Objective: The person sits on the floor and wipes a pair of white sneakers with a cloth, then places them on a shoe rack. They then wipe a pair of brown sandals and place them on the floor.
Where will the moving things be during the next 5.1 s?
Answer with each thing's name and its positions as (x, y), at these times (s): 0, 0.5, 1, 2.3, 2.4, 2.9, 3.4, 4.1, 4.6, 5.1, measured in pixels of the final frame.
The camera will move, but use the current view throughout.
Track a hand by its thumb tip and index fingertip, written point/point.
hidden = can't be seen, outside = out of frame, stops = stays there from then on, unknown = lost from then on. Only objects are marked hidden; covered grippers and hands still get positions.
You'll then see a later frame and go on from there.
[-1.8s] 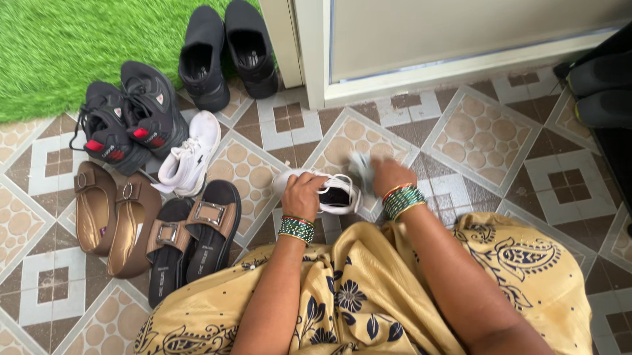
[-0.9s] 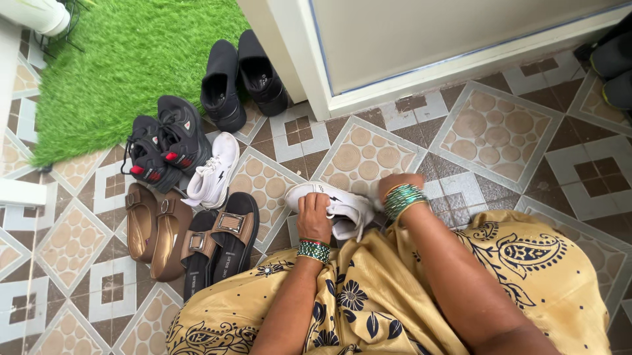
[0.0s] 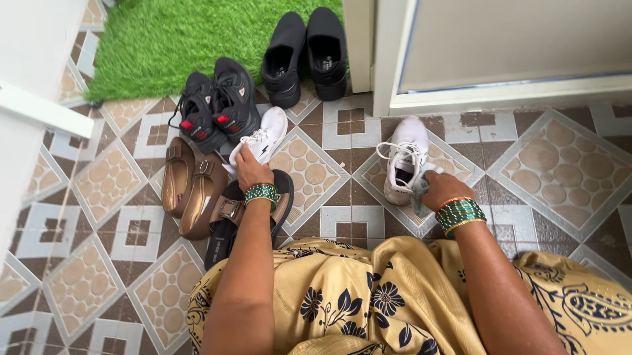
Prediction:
white sneaker: (262, 140) (273, 132) (348, 180) (361, 187) (361, 187) (367, 192) (371, 200) (372, 196) (369, 203) (371, 210)
light blue cloth: (422, 192) (419, 194) (419, 190) (400, 199) (406, 177) (403, 154) (381, 184) (396, 186) (376, 180) (376, 179)
left hand: (266, 165)/(246, 147) (271, 143)/(268, 136) (377, 202)/(377, 193) (356, 196)/(362, 176) (358, 195)/(362, 180) (369, 207)/(364, 192) (370, 209)/(363, 187) (368, 209)/(366, 197) (369, 213)/(368, 201) (368, 213)/(373, 206)
right hand: (429, 197)/(426, 179) (429, 198)/(426, 181) (427, 196)/(425, 177) (413, 201)/(407, 185) (424, 185)/(418, 174) (412, 177)/(411, 151) (400, 199)/(395, 189) (407, 186)/(402, 180) (396, 192)/(384, 177) (384, 192)/(370, 174)

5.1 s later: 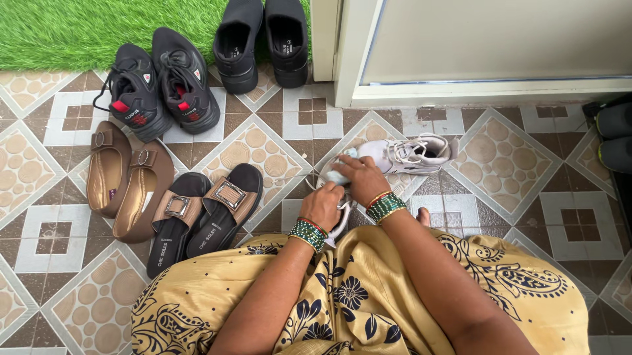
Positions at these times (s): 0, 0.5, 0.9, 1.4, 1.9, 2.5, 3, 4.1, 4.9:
white sneaker: (340, 201) (341, 206) (343, 193) (342, 193) (339, 190) (328, 188) (324, 184) (334, 183) (337, 202)
light blue cloth: (341, 170) (334, 168) (365, 158) (357, 154) (358, 212) (352, 203) (351, 196) (394, 184) (398, 175)
left hand: (334, 205)/(339, 197) (333, 204)/(338, 195) (334, 205)/(340, 199) (331, 205)/(338, 197) (335, 205)/(335, 194) (325, 193)/(320, 180) (323, 188)/(311, 172) (331, 200)/(347, 194) (351, 204)/(340, 196)
right hand: (349, 183)/(334, 165) (347, 180)/(332, 166) (372, 165)/(365, 154) (367, 169)/(358, 157) (370, 214)/(365, 204) (359, 207)/(357, 196) (360, 209)/(351, 200) (411, 200)/(405, 182) (416, 194)/(407, 175)

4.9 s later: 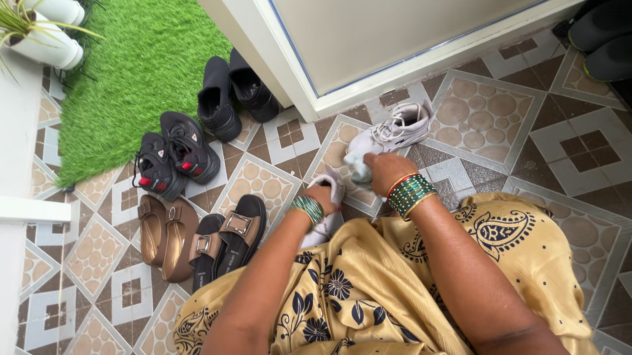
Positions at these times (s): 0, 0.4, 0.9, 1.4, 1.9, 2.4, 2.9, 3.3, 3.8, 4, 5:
white sneaker: (324, 207) (315, 222) (311, 214) (311, 200) (313, 203) (318, 195) (315, 199) (320, 195) (319, 192) (326, 189) (308, 186)
light blue cloth: (358, 168) (329, 192) (331, 184) (341, 155) (331, 184) (318, 239) (339, 182) (311, 244) (308, 255) (344, 219) (333, 187)
left hand: (336, 205)/(327, 201) (316, 204)/(319, 203) (308, 223)/(313, 202) (316, 205)/(313, 192) (318, 203)/(314, 193) (317, 203)/(313, 192) (314, 204)/(314, 194) (316, 205)/(316, 194) (317, 202)/(319, 195) (316, 197)/(323, 195) (306, 187)/(300, 181)
right hand: (379, 180)/(369, 166) (340, 203)/(325, 192) (341, 194)/(326, 185) (351, 170)/(343, 146) (336, 201)/(337, 191) (331, 237)/(326, 228) (337, 205)/(337, 187) (322, 254)/(314, 237) (320, 252)/(307, 246) (351, 221)/(352, 213) (342, 201)/(340, 185)

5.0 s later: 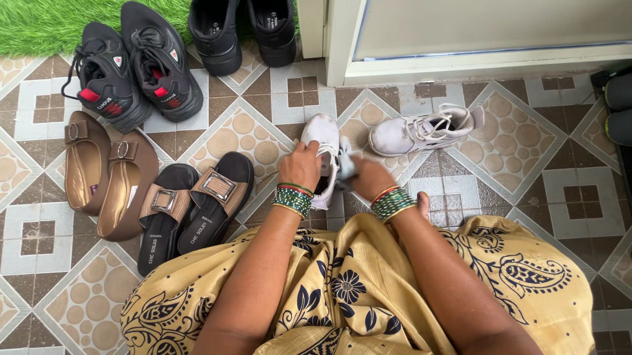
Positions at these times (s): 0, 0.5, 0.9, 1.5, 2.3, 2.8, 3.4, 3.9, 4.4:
white sneaker: (322, 158) (320, 158) (324, 157) (329, 158) (332, 168) (332, 168) (332, 166) (334, 168) (329, 153)
light blue cloth: (345, 165) (365, 183) (361, 151) (357, 139) (326, 121) (329, 119) (332, 120) (327, 121) (356, 141)
left hand: (319, 159)/(314, 150) (308, 172)/(311, 141) (315, 161)/(312, 153) (324, 166)/(320, 141) stops
right hand: (352, 182)/(351, 163) (376, 185)/(373, 179) (373, 166)/(372, 149) (369, 155)/(365, 132) (338, 140)/(324, 126) (336, 135)/(321, 126) (335, 139)/(324, 126) (336, 141)/(322, 131) (368, 142)/(359, 123)

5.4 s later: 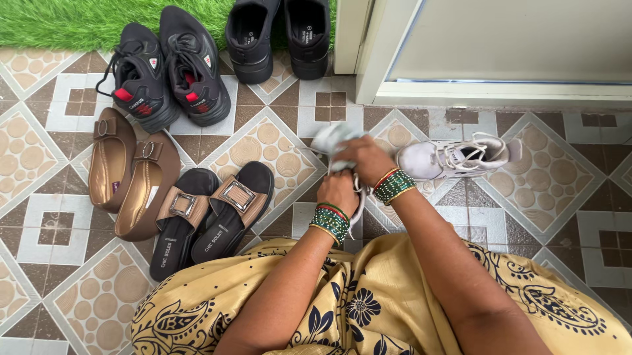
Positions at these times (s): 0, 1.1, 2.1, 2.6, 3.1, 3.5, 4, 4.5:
white sneaker: (452, 158) (452, 158) (452, 158) (441, 159) (424, 162) (391, 155) (413, 160) (477, 144)
white sneaker: (353, 191) (351, 173) (335, 180) (334, 180) (332, 179) (348, 163) (360, 154) (407, 127)
light blue cloth: (335, 142) (375, 160) (364, 211) (378, 218) stops
left hand: (351, 188)/(349, 173) (351, 185)/(350, 164) (329, 182)/(325, 162) (335, 196)/(310, 169) (327, 198)/(317, 186) (348, 192)/(344, 171) (352, 188)/(349, 164) (370, 231)/(387, 213)
right hand: (351, 162)/(338, 155) (382, 171)/(376, 156) (373, 225)/(367, 202) (474, 172)/(467, 155) (418, 162)/(431, 154) (381, 170)/(388, 169) (367, 183)/(376, 187) (427, 157)/(428, 168)

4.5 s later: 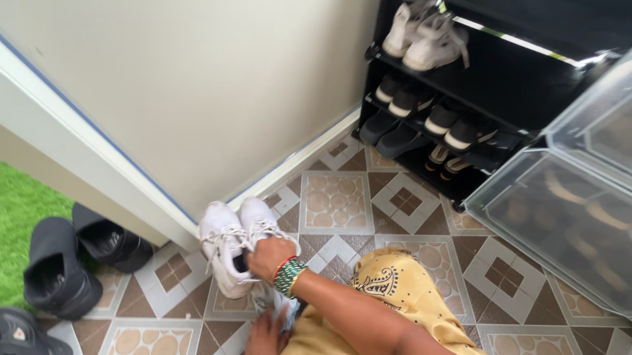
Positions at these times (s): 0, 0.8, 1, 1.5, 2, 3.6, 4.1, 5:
white sneaker: (263, 229) (456, 107) (490, 82) (493, 88) (468, 83) hidden hidden hidden
white sneaker: (224, 248) (400, 116) (425, 96) (437, 69) (417, 63) hidden hidden hidden
light blue cloth: (276, 307) (267, 280) (255, 286) stops
left hand: (284, 330)/(282, 305) (308, 275)/(292, 253) (404, 185)/(393, 143) (461, 122)/(433, 75) (444, 103)/(419, 67) (269, 328)/(261, 317) outside outside
right hand: (253, 255)/(265, 258) (435, 122)/(440, 130) (460, 97)/(460, 106) (456, 69)/(454, 74) (422, 55)/(422, 62) (316, 194)/(318, 171) (285, 297)/(261, 275) (274, 309)/(264, 289)

